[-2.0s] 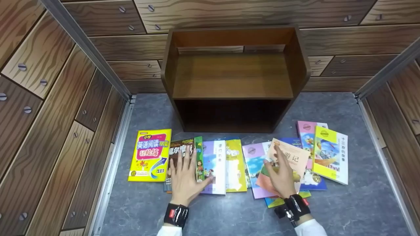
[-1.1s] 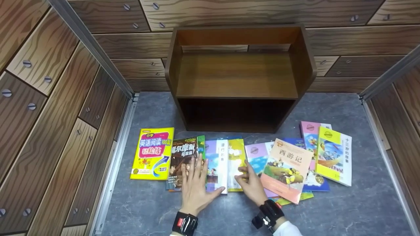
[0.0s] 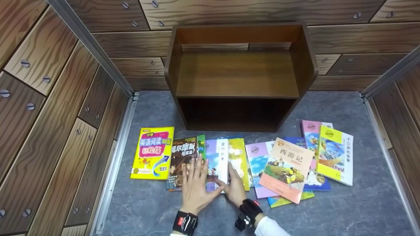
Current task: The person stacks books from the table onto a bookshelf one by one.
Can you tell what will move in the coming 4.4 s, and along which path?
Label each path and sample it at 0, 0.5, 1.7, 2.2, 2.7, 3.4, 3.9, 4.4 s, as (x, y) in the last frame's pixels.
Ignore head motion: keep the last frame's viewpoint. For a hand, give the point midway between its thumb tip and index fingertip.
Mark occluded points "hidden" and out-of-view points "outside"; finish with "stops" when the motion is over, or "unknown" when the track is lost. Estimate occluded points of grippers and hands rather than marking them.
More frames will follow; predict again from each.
purple and white book with sky illustration: (214, 165) (215, 164) (238, 160) (238, 171) (238, 177) (239, 163) (241, 151) (242, 146)
left hand: (222, 174) (222, 174) (221, 159) (223, 147) (225, 159) (222, 152) (220, 150) (222, 143)
right hand: (229, 172) (231, 169) (259, 164) (259, 172) (257, 173) (275, 156) (278, 152) (277, 149)

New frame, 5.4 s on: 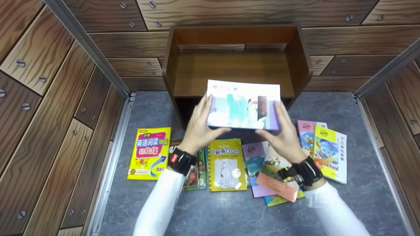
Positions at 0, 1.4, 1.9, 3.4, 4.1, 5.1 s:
purple and white book with sky illustration: (243, 105) (238, 80) stops
left hand: (226, 116) (225, 90) (225, 89) (224, 89) (221, 122) (223, 167)
right hand: (270, 120) (264, 91) (264, 91) (266, 89) (283, 119) (306, 168)

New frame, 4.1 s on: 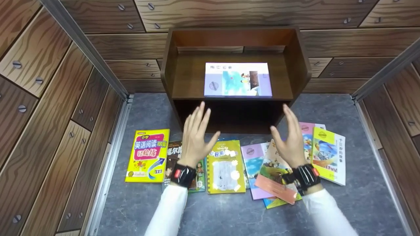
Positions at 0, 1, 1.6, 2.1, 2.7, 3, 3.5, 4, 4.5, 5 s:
peach Journey to the West book: (281, 171) (281, 171) (282, 171) (282, 171) (279, 166) (273, 162) (252, 168) (242, 176) (242, 174) (241, 168)
left hand: (220, 124) (222, 169) (218, 169) (218, 167) (220, 161) (225, 154) (237, 145) (243, 151) (237, 157) (235, 154)
right hand: (282, 121) (305, 169) (298, 173) (297, 171) (299, 159) (293, 155) (270, 161) (256, 167) (255, 165) (260, 159)

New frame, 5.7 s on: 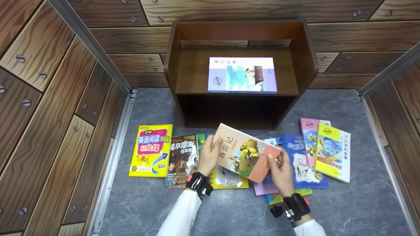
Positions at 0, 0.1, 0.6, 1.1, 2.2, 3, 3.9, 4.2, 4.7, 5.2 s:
peach Journey to the West book: (245, 153) (245, 151) (246, 150) (246, 146) (243, 141) (239, 124) (234, 118) (234, 116) stops
left hand: (227, 143) (226, 142) (228, 141) (232, 146) (230, 148) (230, 134) (227, 127) stops
right hand: (278, 152) (277, 153) (273, 155) (273, 152) (264, 154) (260, 137) (256, 128) stops

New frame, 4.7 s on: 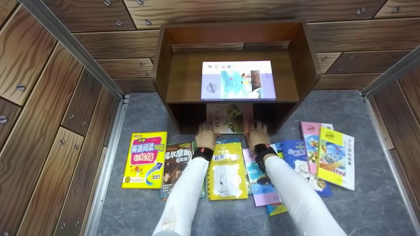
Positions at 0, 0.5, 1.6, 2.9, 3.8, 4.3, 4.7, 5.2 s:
yellow Diary of a Wimpy Kid book: (226, 170) (226, 170) (226, 170) (225, 172) (222, 175) (230, 164) (239, 161) (247, 159)
left hand: (221, 132) (221, 132) (224, 145) (230, 156) (217, 156) (211, 152) (215, 152) (229, 161)
right hand: (252, 130) (253, 130) (267, 144) (247, 179) (256, 171) (266, 167) (273, 164) (282, 159)

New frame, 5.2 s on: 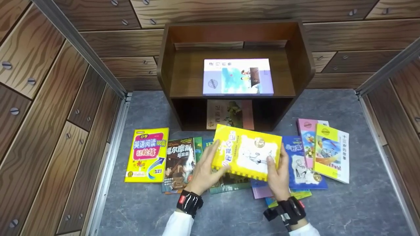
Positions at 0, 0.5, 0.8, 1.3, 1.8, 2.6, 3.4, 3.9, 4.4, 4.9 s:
yellow Diary of a Wimpy Kid book: (246, 153) (244, 144) (244, 140) (243, 124) (242, 100) (239, 77) (238, 74) stops
left hand: (230, 154) (231, 156) (228, 153) (226, 139) (225, 115) (224, 90) (223, 86) stops
right hand: (280, 152) (276, 150) (272, 155) (271, 140) (270, 115) (265, 89) (264, 87) (267, 86) stops

